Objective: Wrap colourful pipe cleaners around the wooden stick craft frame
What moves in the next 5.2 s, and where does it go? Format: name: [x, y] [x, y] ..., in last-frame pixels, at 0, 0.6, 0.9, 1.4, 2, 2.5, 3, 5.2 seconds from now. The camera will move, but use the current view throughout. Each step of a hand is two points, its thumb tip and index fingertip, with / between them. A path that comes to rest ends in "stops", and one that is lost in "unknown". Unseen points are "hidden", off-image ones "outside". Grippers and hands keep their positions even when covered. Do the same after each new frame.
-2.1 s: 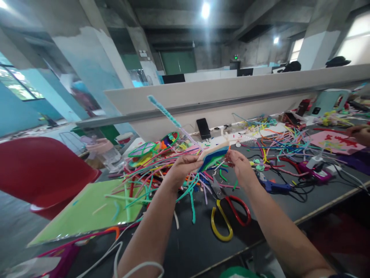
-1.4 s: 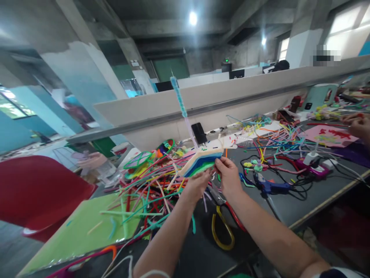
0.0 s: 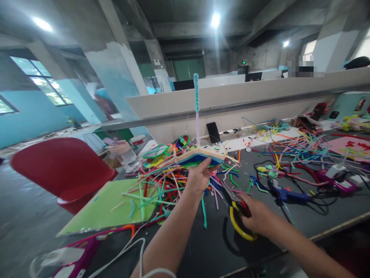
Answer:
striped pipe cleaner fan craft with teal handle: [199, 159] [199, 159] [190, 172] [195, 173] [200, 171] [204, 172] [212, 174] [211, 168]
scissors with red and yellow handles: [234, 204] [257, 194] [261, 206] [253, 211] [260, 216] [262, 219] [256, 213] [256, 194]
left hand: [211, 159]/[206, 152] [206, 162]/[204, 161] [187, 165]/[197, 169] [196, 178]/[199, 179] [205, 181]/[206, 182] [208, 184]/[214, 184] [214, 188]/[218, 189] [222, 173]/[219, 165]
right hand: [245, 216]/[236, 195] [263, 221]/[251, 204] [253, 214]/[248, 197] [249, 224]/[239, 203] [256, 230]/[247, 207] [258, 230]/[248, 209] [254, 219]/[247, 200] [251, 205]/[248, 195]

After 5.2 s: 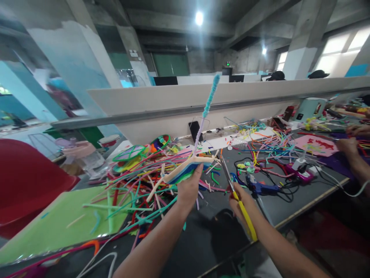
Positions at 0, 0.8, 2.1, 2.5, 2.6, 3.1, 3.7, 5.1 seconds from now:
striped pipe cleaner fan craft with teal handle: [190, 168] hidden [190, 166] [185, 167] [184, 168] [178, 169] [192, 166] [195, 154]
scissors with red and yellow handles: [232, 190] hidden hidden [216, 201] [214, 204] [213, 208] stops

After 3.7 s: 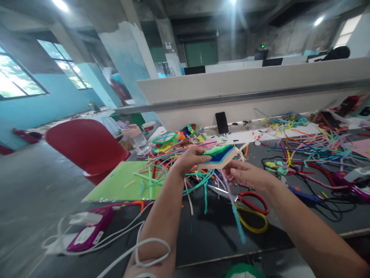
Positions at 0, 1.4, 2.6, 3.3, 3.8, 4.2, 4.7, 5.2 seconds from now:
striped pipe cleaner fan craft with teal handle: [220, 157] [224, 145] [232, 146] [238, 143] [232, 146] [231, 147] [233, 145] [236, 142]
cream pipe cleaner: [188, 195] [188, 195] [188, 195] [188, 195] [188, 195] [189, 174] [209, 128] [205, 129]
left hand: [211, 159]/[211, 160] [229, 152]/[227, 153] [236, 157]/[234, 150] [180, 143]/[179, 141] [176, 159]/[171, 161] [188, 159]/[184, 160] [175, 142]/[172, 146] [171, 136]/[169, 136]
right hand: [231, 170]/[223, 168] [232, 154]/[230, 151] [246, 146]/[246, 149] [250, 146]/[251, 149] [247, 148]/[248, 151] [244, 148]/[245, 151] [247, 147]/[248, 150] [251, 147]/[251, 150]

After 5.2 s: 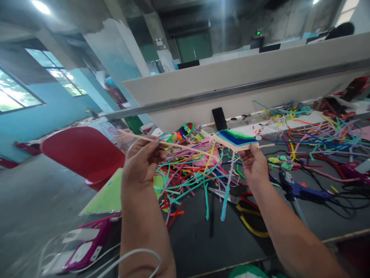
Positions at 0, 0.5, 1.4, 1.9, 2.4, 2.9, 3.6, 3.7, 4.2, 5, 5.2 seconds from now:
striped pipe cleaner fan craft with teal handle: [235, 141] [237, 139] [230, 143] [214, 139] [219, 142] stops
cream pipe cleaner: [171, 144] [179, 143] [216, 159] [200, 156] [199, 158] [206, 156] [218, 151] stops
left hand: [160, 141]/[158, 141] [160, 141]/[157, 140] [227, 155]/[226, 154] [220, 154]/[215, 153] [224, 156]/[220, 156] [222, 156]/[220, 155] [217, 152]/[219, 155] [218, 153]/[220, 155] stops
right hand: [252, 145]/[252, 147] [254, 144]/[254, 146] [246, 146]/[245, 149] [242, 149]/[247, 144] [227, 161]/[225, 161] [238, 152]/[236, 150] [242, 151]/[257, 140] [236, 153]/[240, 145] [239, 155]/[235, 151] [218, 168]/[219, 159] [222, 165]/[219, 159]

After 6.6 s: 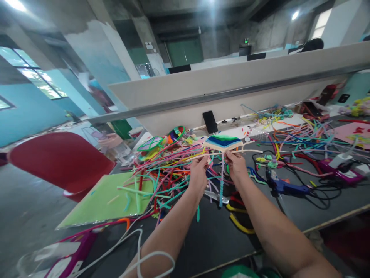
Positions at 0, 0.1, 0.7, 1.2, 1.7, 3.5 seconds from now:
striped pipe cleaner fan craft with teal handle: [223, 144] [222, 145] [217, 148] [215, 149] [209, 148] [214, 161]
cream pipe cleaner: [220, 154] [220, 154] [219, 157] [217, 159] [212, 157] [213, 166]
left hand: [208, 156]/[206, 158] [206, 155]/[205, 158] [214, 160]/[211, 159] [217, 160]/[215, 158] [212, 157]/[211, 156] [215, 171]/[217, 169]
right hand: [227, 151]/[228, 153] [226, 152]/[226, 154] [222, 155]/[223, 158] [220, 157]/[220, 161] [222, 156]/[224, 150] [221, 168]/[220, 169]

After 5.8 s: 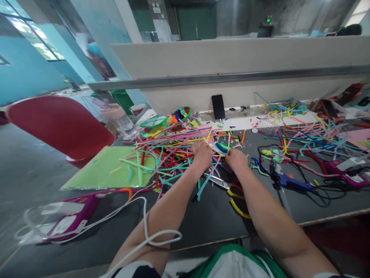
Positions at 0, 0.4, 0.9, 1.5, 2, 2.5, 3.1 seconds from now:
striped pipe cleaner fan craft with teal handle: [221, 149] [221, 149] [224, 145] [229, 130] [215, 128] [212, 123] [221, 127]
cream pipe cleaner: [219, 154] [220, 154] [224, 150] [229, 139] [220, 138] [216, 136] [221, 139]
left hand: [212, 153]/[213, 152] [215, 154]/[210, 153] [220, 150]/[216, 151] [222, 143]/[221, 142] [221, 142]/[219, 140] [217, 139]/[217, 138] [225, 143]/[224, 141]
right hand: [228, 156]/[229, 155] [226, 156]/[227, 156] [229, 148]/[228, 148] [238, 138]/[237, 138] [236, 142]/[241, 133] [235, 145]/[237, 134] [225, 143]/[225, 142]

